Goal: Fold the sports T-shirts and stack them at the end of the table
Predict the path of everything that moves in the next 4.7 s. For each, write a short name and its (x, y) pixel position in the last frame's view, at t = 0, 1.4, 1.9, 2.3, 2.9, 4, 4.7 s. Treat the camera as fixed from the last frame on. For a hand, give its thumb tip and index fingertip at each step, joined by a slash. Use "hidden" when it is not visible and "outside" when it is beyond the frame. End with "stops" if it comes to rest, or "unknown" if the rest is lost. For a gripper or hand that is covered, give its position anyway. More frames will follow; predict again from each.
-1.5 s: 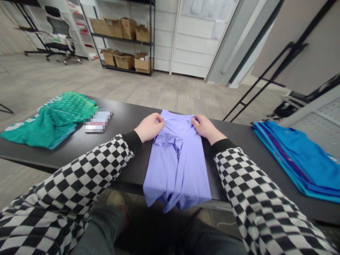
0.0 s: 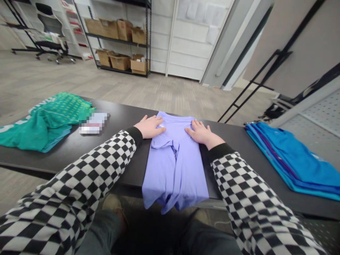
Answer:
lavender sports T-shirt: (175, 157) (175, 157) (175, 157) (175, 157) (174, 161) (172, 161) (169, 168)
left hand: (166, 128)/(165, 121) (173, 132)/(176, 125) (172, 134)/(176, 124) (171, 132)/(175, 125) (177, 192)/(184, 166) (149, 201)/(146, 188) (149, 212)/(147, 204)
right hand: (186, 128)/(191, 120) (170, 139)/(172, 126) (162, 183)/(163, 154) (169, 244)/(168, 244) (184, 205)/(194, 215) (177, 199)/(178, 193) (170, 214)/(173, 210)

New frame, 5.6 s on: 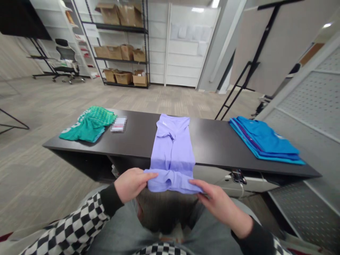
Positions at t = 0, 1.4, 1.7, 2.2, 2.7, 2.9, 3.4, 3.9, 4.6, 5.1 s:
lavender sports T-shirt: (173, 152) (173, 137) (173, 131) (173, 131) (177, 137) (176, 141) (184, 148) (174, 141) (174, 137) (171, 135)
left hand: (144, 181)/(158, 176) (162, 119)/(159, 114) (168, 125)/(169, 117) (165, 151)/(166, 135) (156, 160)/(164, 154) (157, 161)/(164, 160) (159, 144)/(162, 143) (161, 115)/(158, 111) (172, 131)/(172, 123) (158, 132)/(153, 128)
right hand: (199, 193)/(188, 182) (187, 120)/(188, 116) (181, 123)/(180, 116) (180, 143)/(181, 132) (187, 165)/(180, 155) (191, 165)/(182, 160) (209, 149)/(206, 148) (187, 116)/(188, 115) (177, 168)/(168, 153) (182, 149)/(180, 141)

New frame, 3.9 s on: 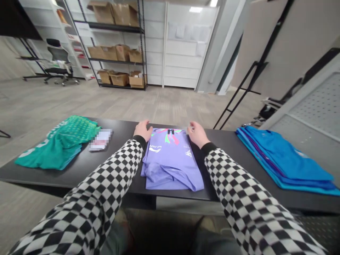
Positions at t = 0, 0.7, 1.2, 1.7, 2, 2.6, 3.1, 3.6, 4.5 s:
lavender sports T-shirt: (171, 159) (169, 159) (165, 159) (163, 157) (168, 162) (169, 166) (184, 172) (186, 173) (210, 206)
left hand: (154, 125)/(152, 120) (169, 146)/(168, 135) (150, 150)/(144, 143) (152, 165)/(145, 154) (151, 151)/(149, 139) (139, 158)/(133, 163) (168, 217)/(159, 229) (176, 205)/(173, 202) (215, 203)/(226, 207)
right hand: (186, 127)/(188, 124) (174, 206)/(161, 183) (180, 179)/(177, 165) (185, 164)/(181, 156) (178, 163)/(178, 151) (167, 201)/(158, 192) (225, 191)/(215, 187) (216, 201)/(210, 203) (286, 227)/(262, 218)

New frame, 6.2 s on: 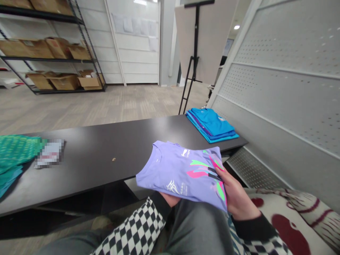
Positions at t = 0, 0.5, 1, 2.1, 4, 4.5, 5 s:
lavender sports T-shirt: (183, 172) (192, 154) (212, 113) (215, 122) stops
green Suzhou Marathon T-shirt: (13, 156) hidden hidden hidden hidden (127, 154) (112, 158)
right hand: (212, 166)/(209, 160) (225, 155)/(221, 148) (232, 120)/(227, 115) (225, 133)/(234, 131) (162, 142)/(159, 144) (158, 145)/(155, 146) (128, 162)/(128, 160)

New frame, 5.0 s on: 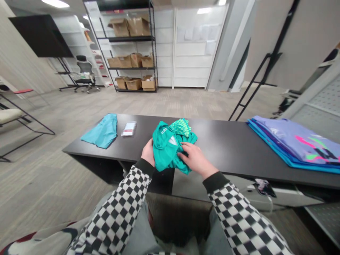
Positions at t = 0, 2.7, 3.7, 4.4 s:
green Suzhou Marathon T-shirt: (173, 144) (183, 150) (177, 146) (192, 116)
left hand: (161, 133)/(173, 133) (179, 138)/(180, 142) (157, 128)/(157, 131) (196, 79)/(195, 86)
right hand: (179, 153)/(179, 151) (193, 142)/(193, 145) (206, 135)/(205, 137) (203, 124)/(210, 103)

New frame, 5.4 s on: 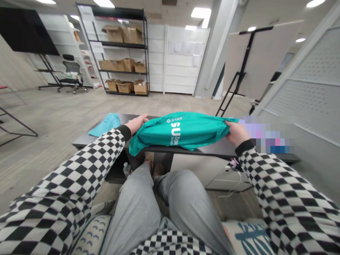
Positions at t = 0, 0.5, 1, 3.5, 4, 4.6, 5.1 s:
green Suzhou Marathon T-shirt: (181, 132) (178, 145) (179, 144) (195, 123) (185, 136) (180, 128) (180, 128)
right hand: (222, 118)/(224, 119) (211, 141)/(213, 141) (213, 143)/(214, 144) (217, 111)/(216, 112) (188, 131)/(190, 127) unknown

